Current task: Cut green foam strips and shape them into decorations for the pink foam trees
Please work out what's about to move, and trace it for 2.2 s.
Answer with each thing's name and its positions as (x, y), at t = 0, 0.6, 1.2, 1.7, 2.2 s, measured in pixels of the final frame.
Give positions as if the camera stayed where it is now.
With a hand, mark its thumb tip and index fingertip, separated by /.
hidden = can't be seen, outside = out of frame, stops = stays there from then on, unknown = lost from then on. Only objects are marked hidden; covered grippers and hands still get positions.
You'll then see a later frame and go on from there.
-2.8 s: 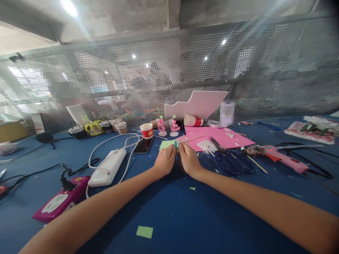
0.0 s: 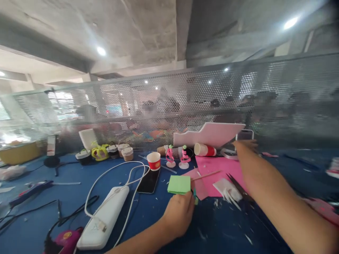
small teal-green foam strip: (195, 196) (195, 189) (200, 194) (192, 185) (195, 188)
left hand: (192, 197)/(192, 207) (194, 187)/(191, 201) (200, 195)/(196, 208) (194, 185)/(191, 198) (196, 189)/(194, 202)

